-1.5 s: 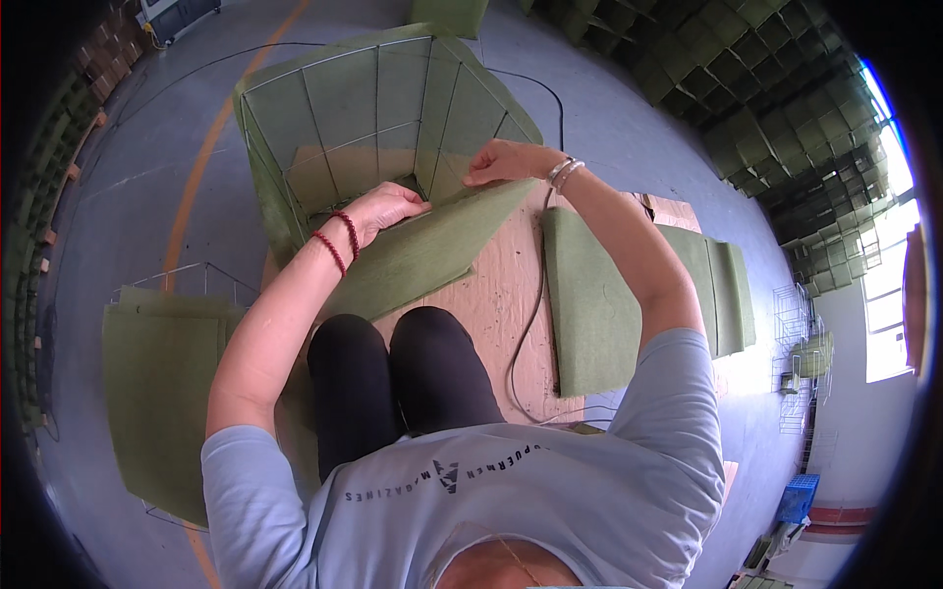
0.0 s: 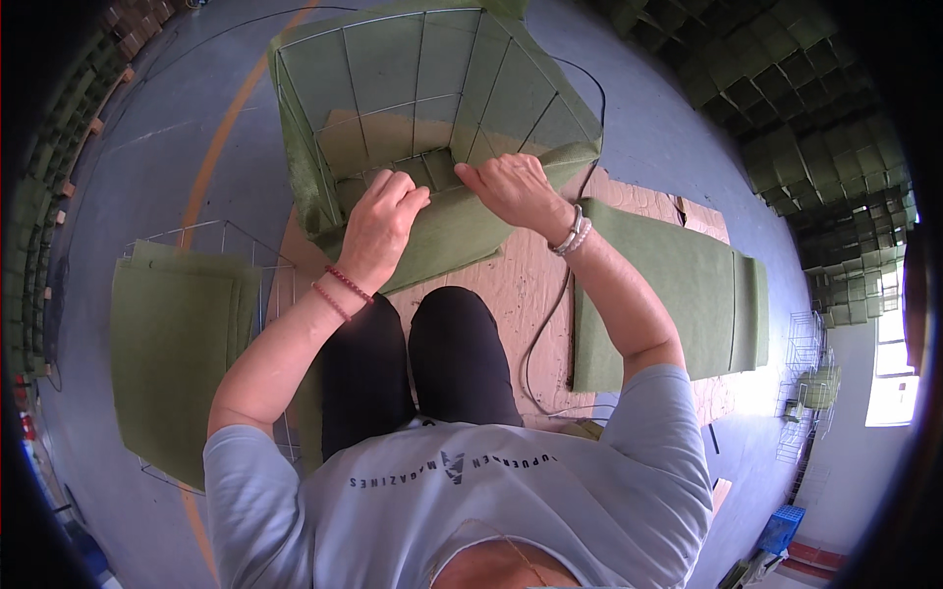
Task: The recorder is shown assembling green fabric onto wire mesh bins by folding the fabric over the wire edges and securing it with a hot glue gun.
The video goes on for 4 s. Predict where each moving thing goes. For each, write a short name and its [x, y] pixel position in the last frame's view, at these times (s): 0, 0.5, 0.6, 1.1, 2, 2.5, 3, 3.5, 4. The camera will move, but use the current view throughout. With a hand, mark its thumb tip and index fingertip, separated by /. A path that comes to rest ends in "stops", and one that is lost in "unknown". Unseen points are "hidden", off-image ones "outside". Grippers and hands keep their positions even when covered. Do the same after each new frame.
green fabric-covered wire bin: [423, 147] [421, 148] [425, 148] [437, 139] [437, 146] [437, 152] [442, 152] [431, 144] [449, 116]
left hand: [421, 209]/[424, 193] [425, 191]/[416, 196] [427, 203]/[416, 203] [443, 199]/[430, 203] [443, 193]/[414, 206] [437, 207]/[439, 191] [454, 178]/[439, 187] [422, 210]/[418, 201] [539, 156]/[529, 164]
right hand: [459, 173]/[494, 191] [433, 207]/[436, 186] [438, 203]/[438, 187] [460, 180]/[476, 182] [498, 159]/[517, 161] [463, 194]/[464, 177] [449, 171]/[468, 179] [438, 204]/[444, 190] [519, 129]/[532, 147]

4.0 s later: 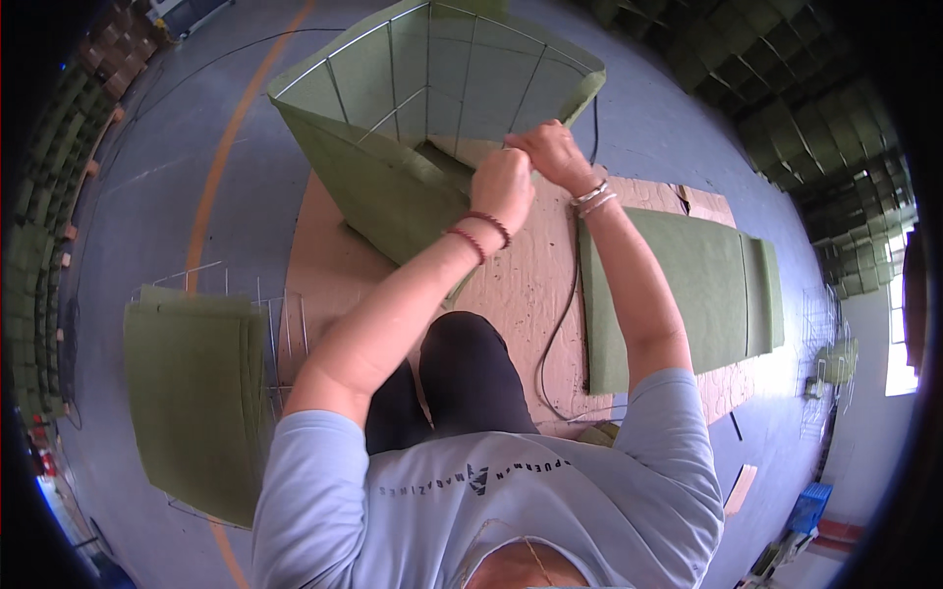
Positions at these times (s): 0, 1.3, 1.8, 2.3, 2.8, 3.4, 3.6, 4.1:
green fabric-covered wire bin: [435, 133] [462, 132] [449, 135] [453, 132] [462, 132] stops
left hand: [530, 164]/[521, 174] [539, 205]/[530, 203] [459, 195]/[474, 172] [521, 182]/[514, 182] [474, 145]/[480, 133] [505, 174]/[499, 170] [499, 175]/[496, 172] [505, 178]/[504, 168]
right hand: [508, 138]/[524, 153] [552, 214]/[563, 213] [497, 201]/[501, 178] [538, 188]/[543, 191] [534, 181]/[534, 165] [514, 179]/[513, 178] stops

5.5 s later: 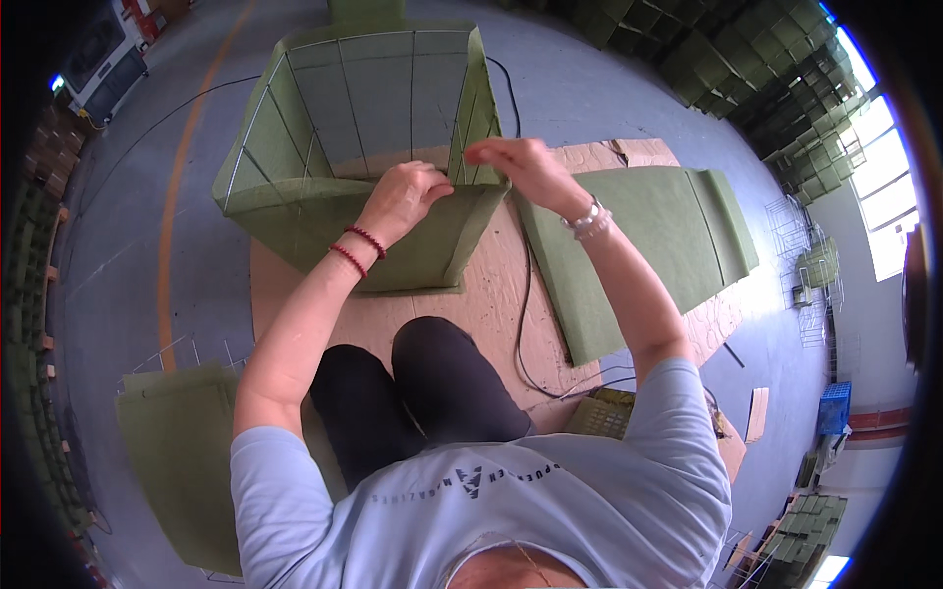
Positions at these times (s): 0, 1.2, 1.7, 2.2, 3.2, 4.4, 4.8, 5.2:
green fabric-covered wire bin: [368, 159] [372, 166] [368, 159] [358, 161] [366, 156] [375, 148] [375, 161] [388, 161]
left hand: [448, 190]/[443, 183] [453, 181]/[447, 181] [454, 189]/[443, 194] [452, 188]/[437, 194] [426, 194]/[407, 199] [297, 54]/[289, 32] [276, 44]/[262, 42] [258, 69]/[249, 72]
right hand: [480, 163]/[475, 162] [481, 186]/[487, 182] [466, 189]/[475, 189] [466, 190]/[477, 188] [493, 127]/[514, 153] [506, 166]/[516, 177] [518, 135]/[530, 143] [534, 143]/[538, 146]

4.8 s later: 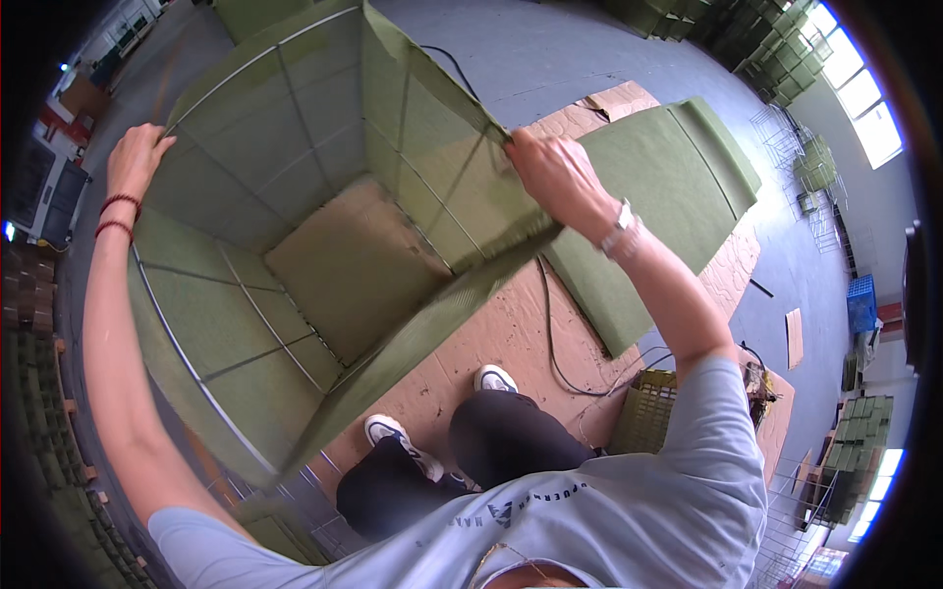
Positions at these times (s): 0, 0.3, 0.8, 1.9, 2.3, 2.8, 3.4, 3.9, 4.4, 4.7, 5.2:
green fabric-covered wire bin: [339, 243] [355, 244] [352, 232] [382, 231] [435, 240] [454, 271] [442, 296] [447, 309] stops
orange hot glue gun: hidden [752, 441] [752, 441] [738, 430] [740, 433] [769, 371] [652, 285] [642, 267] [640, 259] stops
left hand: [172, 137]/[157, 141] [146, 204]/[140, 211] [191, 147]/[160, 123] [208, 170]/[219, 132] [254, 172]/[256, 132] [289, 153]/[288, 119] [308, 163]/[298, 159] [316, 169]/[306, 172] [307, 171]/[303, 170] [311, 164]/[308, 165] [313, 166]/[307, 166]
right hand: [506, 152]/[524, 158] [524, 147]/[529, 148] [508, 135]/[515, 136] [731, 441]/[720, 449] [731, 424]/[727, 426] [750, 366]/[753, 353] [644, 276]/[636, 253] [639, 254]/[635, 240] [636, 248]/[632, 235] stops

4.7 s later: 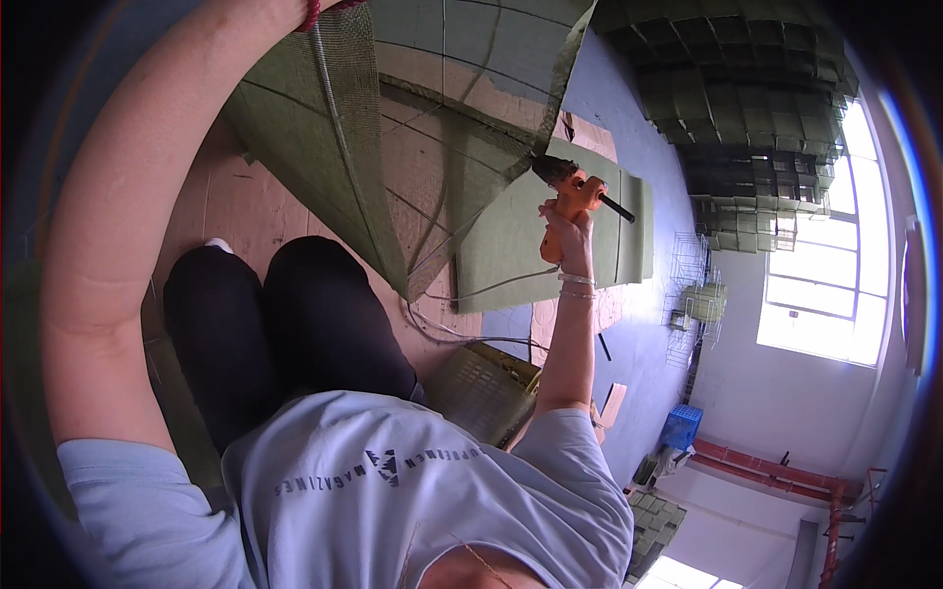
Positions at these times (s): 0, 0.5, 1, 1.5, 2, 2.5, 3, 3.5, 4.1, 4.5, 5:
green fabric-covered wire bin: [417, 118] [416, 116] [411, 115] [415, 120] [402, 125] [408, 124] [405, 123] [405, 124] [400, 128] [414, 129] [402, 132]
orange hot glue gun: [570, 193] [573, 194] [598, 241] [541, 278] [538, 253] [542, 246] [541, 246] [539, 250] [538, 252] [541, 260] [536, 260]
right hand: [546, 211]/[548, 201] [550, 211]/[553, 200] [600, 256]/[585, 238] [517, 291]/[513, 277] [517, 263]/[519, 258] [518, 254]/[522, 249] [523, 255]/[526, 249] [523, 260]/[526, 253] [522, 261]/[523, 255] stops

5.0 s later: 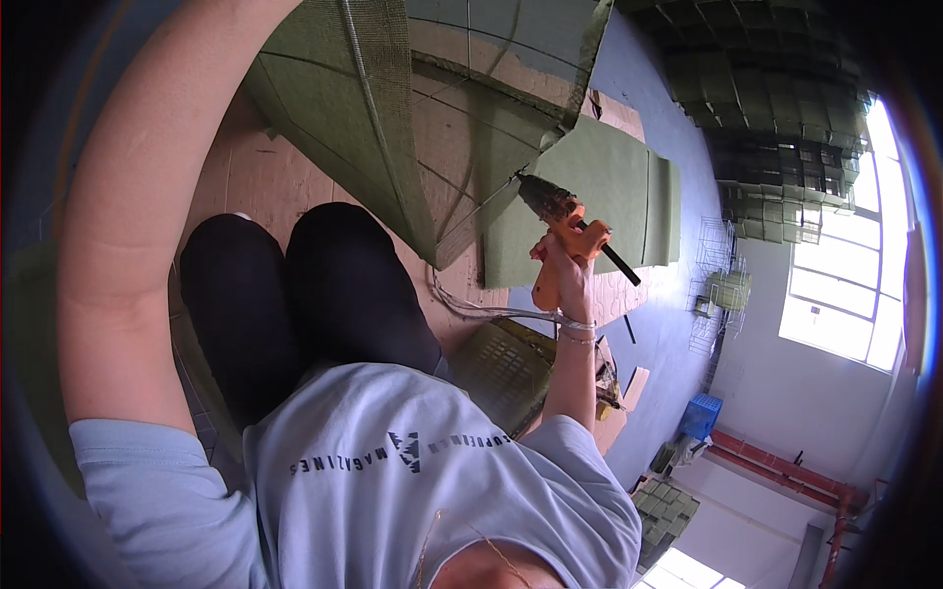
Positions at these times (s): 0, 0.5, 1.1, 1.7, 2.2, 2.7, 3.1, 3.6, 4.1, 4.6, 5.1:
green fabric-covered wire bin: [430, 97] [432, 96] [429, 96] [427, 94] [433, 91] [437, 89] [437, 90] [442, 91] [439, 89] [448, 84] [447, 86]
orange hot glue gun: [567, 227] [569, 228] [570, 226] [570, 226] [564, 234] [560, 239] [558, 240] [556, 242] [554, 242] stops
right hand: [547, 238]/[548, 231] [549, 238]/[548, 232] [551, 238]/[552, 230] [552, 237]/[550, 229] [548, 248]/[546, 239] [544, 254]/[542, 247] [541, 255]/[539, 247] [539, 259]/[539, 253] [537, 258]/[536, 252] stops

